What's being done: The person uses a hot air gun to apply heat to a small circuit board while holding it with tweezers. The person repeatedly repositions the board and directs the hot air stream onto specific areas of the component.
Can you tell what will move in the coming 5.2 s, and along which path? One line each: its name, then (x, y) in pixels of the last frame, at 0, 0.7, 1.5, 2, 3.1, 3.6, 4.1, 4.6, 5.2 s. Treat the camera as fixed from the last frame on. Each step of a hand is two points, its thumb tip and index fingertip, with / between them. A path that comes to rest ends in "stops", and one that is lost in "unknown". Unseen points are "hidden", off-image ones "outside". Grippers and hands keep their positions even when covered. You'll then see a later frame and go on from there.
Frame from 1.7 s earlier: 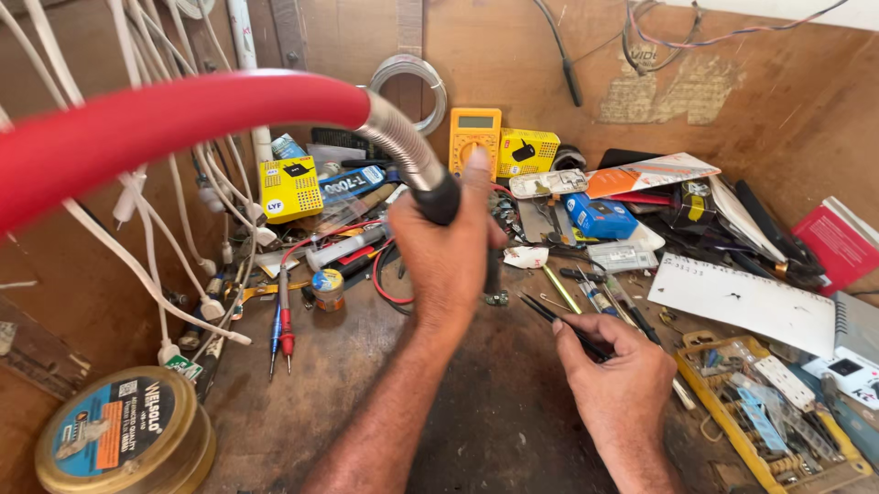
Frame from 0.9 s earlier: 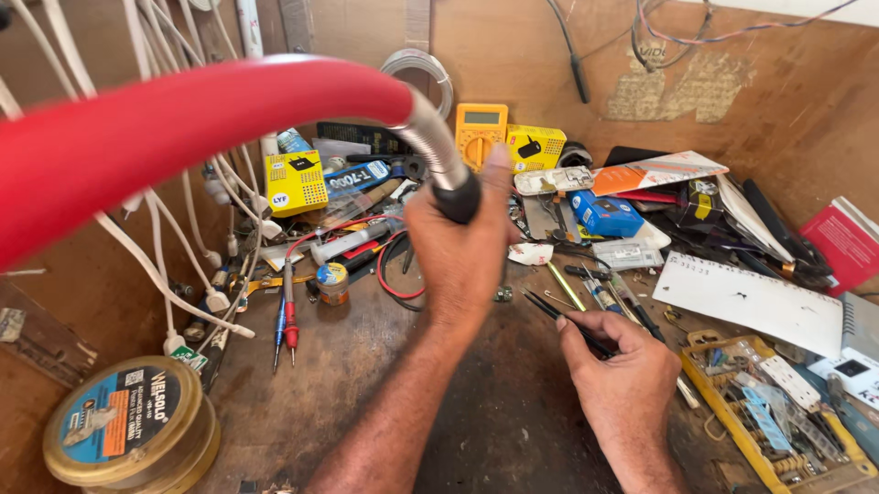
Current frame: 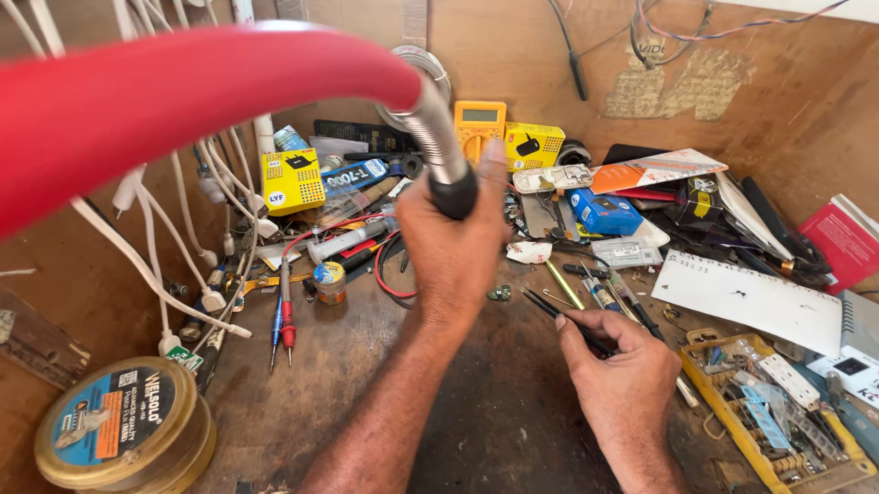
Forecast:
hot air gun with red hose: (455, 193) (459, 199) (440, 198) (471, 207) (434, 195) (457, 198) (431, 192) (441, 189) (432, 188)
left hand: (497, 152)/(498, 201) (508, 158)/(509, 211) (479, 150)/(488, 201) (518, 167)/(513, 215) (475, 150)/(480, 203) (502, 156)/(499, 208) (472, 147)/(477, 203) (484, 147)/(489, 198) (472, 143)/(477, 189)

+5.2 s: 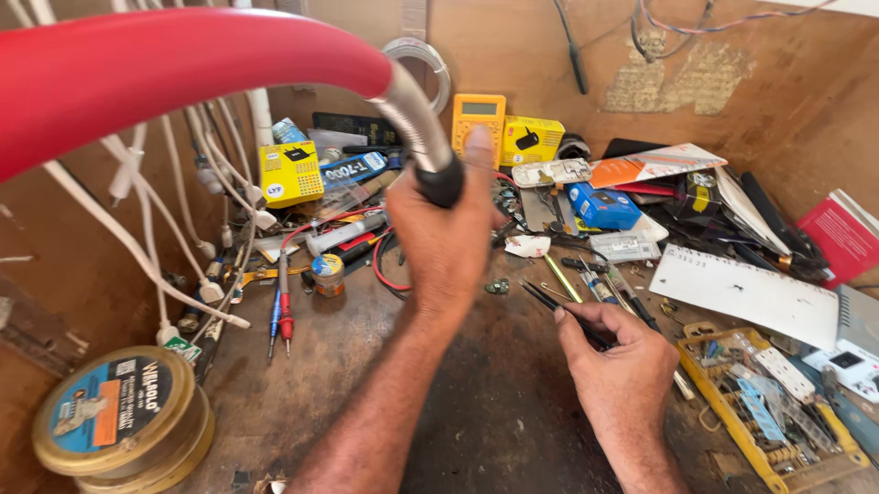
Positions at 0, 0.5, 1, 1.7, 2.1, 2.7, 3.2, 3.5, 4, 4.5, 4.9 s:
hot air gun with red hose: (441, 182) (459, 188) (434, 185) (461, 191) (474, 194) (471, 194) (464, 194) (463, 192) (468, 196) (474, 193) (449, 186)
left hand: (482, 138)/(486, 184) (508, 147)/(503, 200) (480, 138)/(486, 194) (507, 151)/(509, 201) (520, 155)/(513, 202) (521, 154)/(515, 204) (512, 152)/(516, 204) (510, 150)/(510, 206) (513, 156)/(514, 202) (524, 153)/(519, 205) (498, 147)/(499, 195)
right hand: (565, 316)/(572, 308) (565, 317)/(570, 309) (569, 317)/(576, 309) (569, 319)/(576, 312) (568, 320)/(573, 311) (571, 318)/(577, 310) (569, 316)/(575, 310) (570, 316)/(578, 309) (572, 322)/(584, 315) (576, 316)/(589, 312) (587, 313)/(596, 305)

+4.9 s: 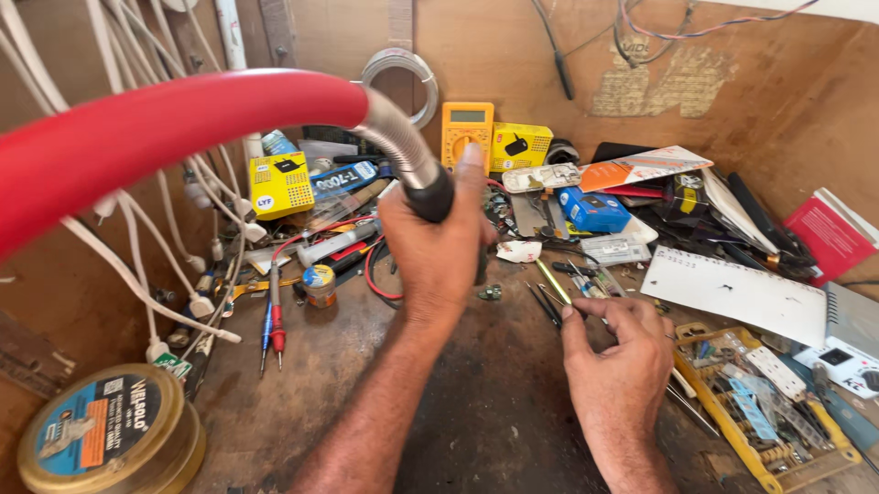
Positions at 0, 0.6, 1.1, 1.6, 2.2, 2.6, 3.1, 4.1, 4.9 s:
hot air gun with red hose: (430, 196) (438, 198) (460, 207) (433, 201) (448, 205) (457, 209) (427, 201) (449, 208) (424, 196)
left hand: (477, 157)/(480, 204) (481, 158)/(484, 206) (507, 167)/(503, 213) (475, 160)/(482, 210) (489, 163)/(492, 211) (503, 170)/(501, 221) (467, 157)/(473, 208) (496, 167)/(496, 221) (467, 154)/(476, 210)

